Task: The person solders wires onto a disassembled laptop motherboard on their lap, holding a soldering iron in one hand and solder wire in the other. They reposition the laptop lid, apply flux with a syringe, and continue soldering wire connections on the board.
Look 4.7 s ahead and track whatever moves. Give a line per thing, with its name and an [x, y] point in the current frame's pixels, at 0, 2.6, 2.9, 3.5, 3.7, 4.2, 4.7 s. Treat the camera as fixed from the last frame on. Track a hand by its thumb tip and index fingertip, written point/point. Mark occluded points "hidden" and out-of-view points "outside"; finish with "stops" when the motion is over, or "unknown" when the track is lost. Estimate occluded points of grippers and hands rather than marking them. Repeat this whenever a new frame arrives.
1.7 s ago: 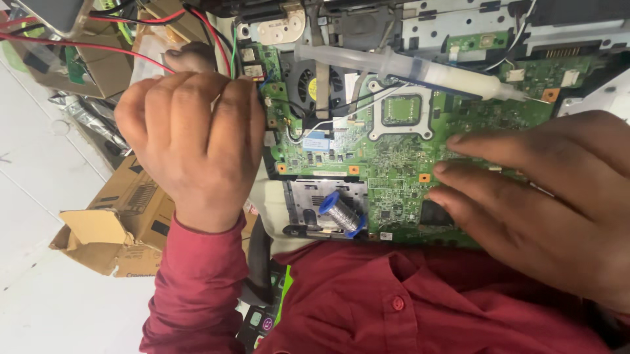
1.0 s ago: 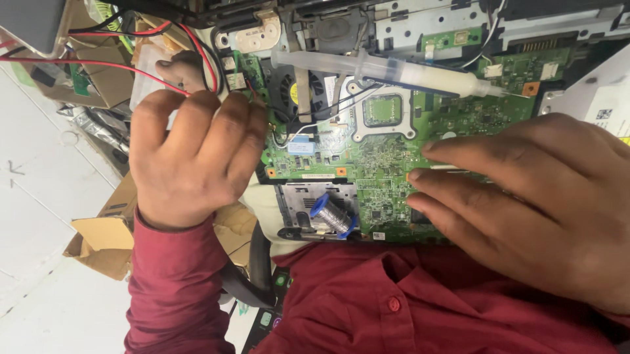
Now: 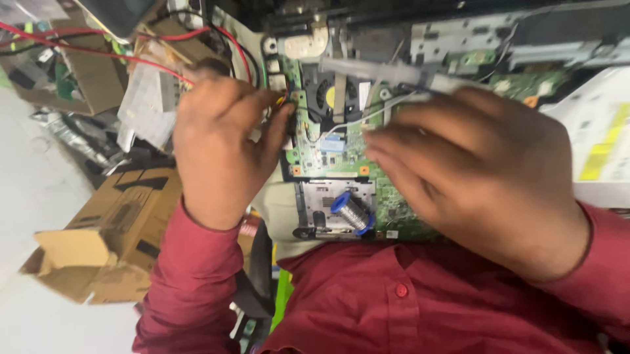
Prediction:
black soldering iron: hidden hidden hidden [457, 134] [431, 125] [413, 139] [421, 142]
bundle of thin colored wires with connector: [282, 98] hidden [284, 99] [279, 108] [276, 107] stops
left hand: [282, 110]/[274, 100] [288, 94]/[277, 98] [286, 103]/[281, 96] [278, 111]/[275, 104] [280, 108]/[272, 102] [277, 110]/[270, 106] [270, 111]/[265, 110]

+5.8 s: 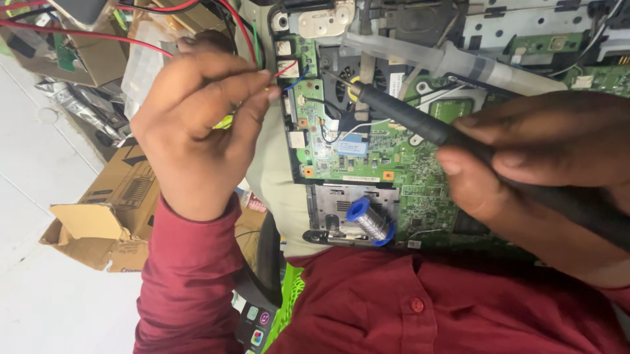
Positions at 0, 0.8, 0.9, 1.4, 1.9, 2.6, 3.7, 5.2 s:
black soldering iron: [482, 154] [492, 147] [495, 147] [496, 147] [495, 152] [491, 149] [466, 156] [464, 135]
bundle of thin colored wires with connector: [275, 84] [270, 78] [270, 76] [276, 78] [285, 83] [262, 93] [292, 94] [296, 98]
left hand: [268, 89]/[260, 84] [268, 89]/[253, 78] [271, 86]/[256, 76] [267, 81]/[260, 77] [274, 87]/[268, 75] [261, 107]/[246, 93] [296, 92]/[232, 74] [300, 99]/[238, 89]
right hand: [447, 162]/[476, 151] [467, 160]/[527, 130] [464, 163]/[526, 132] [466, 170]/[510, 129] [462, 170]/[506, 133] [458, 171]/[513, 136] [409, 160]/[436, 134] [381, 131]/[452, 95]

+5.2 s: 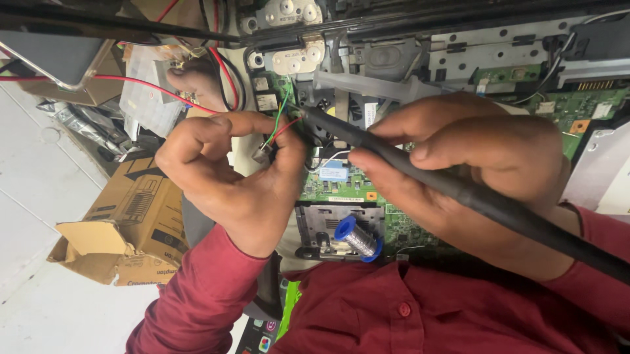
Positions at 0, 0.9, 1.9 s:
right hand: [355, 167]/[412, 140] [338, 162]/[400, 144] [341, 169]/[399, 152]

